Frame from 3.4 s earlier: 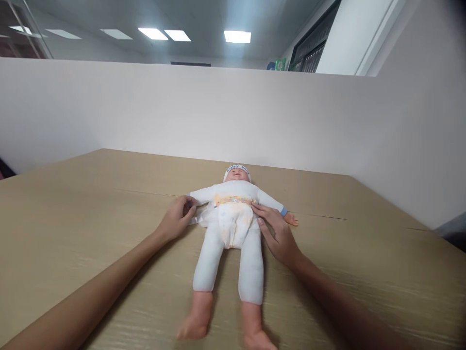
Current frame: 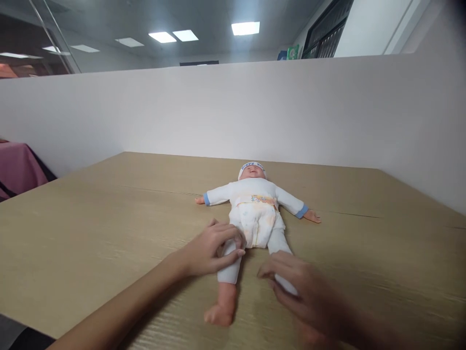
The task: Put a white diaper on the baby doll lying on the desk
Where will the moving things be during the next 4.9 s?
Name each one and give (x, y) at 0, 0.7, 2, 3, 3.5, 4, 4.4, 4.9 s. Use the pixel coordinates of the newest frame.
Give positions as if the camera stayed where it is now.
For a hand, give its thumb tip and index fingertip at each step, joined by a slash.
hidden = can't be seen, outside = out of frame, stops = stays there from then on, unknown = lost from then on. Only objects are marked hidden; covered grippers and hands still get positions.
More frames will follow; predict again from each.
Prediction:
left hand: (244, 256)/(241, 255) (250, 246)/(244, 245) (255, 243)/(245, 240) (255, 243)/(246, 237) (254, 242)/(246, 244) (252, 237)/(240, 236) (251, 239)/(233, 225) (253, 238)/(247, 236)
right hand: (273, 279)/(262, 281) (266, 256)/(261, 247) (267, 257)/(263, 238) (267, 254)/(263, 245) (263, 256)/(265, 243) (272, 244)/(279, 236) (272, 246)/(282, 239) (270, 246)/(270, 243)

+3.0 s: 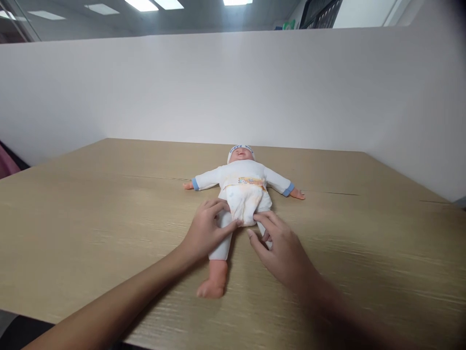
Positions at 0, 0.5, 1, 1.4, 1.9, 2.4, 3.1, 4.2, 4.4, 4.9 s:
left hand: (241, 221)/(234, 217) (240, 221)/(233, 223) (239, 216)/(227, 216) (238, 218)/(220, 206) (239, 216)/(234, 216) (232, 208)/(225, 216) (234, 213)/(232, 214) (226, 213)/(229, 212) (227, 215)/(228, 213) (203, 187)/(202, 186)
right hand: (253, 231)/(250, 223) (248, 233)/(252, 221) (258, 222)/(265, 214) (258, 224)/(268, 217) (255, 223)/(256, 222) (247, 225)/(251, 221) (247, 221)/(255, 220) (249, 218)/(255, 222) (251, 219)/(258, 220) (280, 210)/(282, 211)

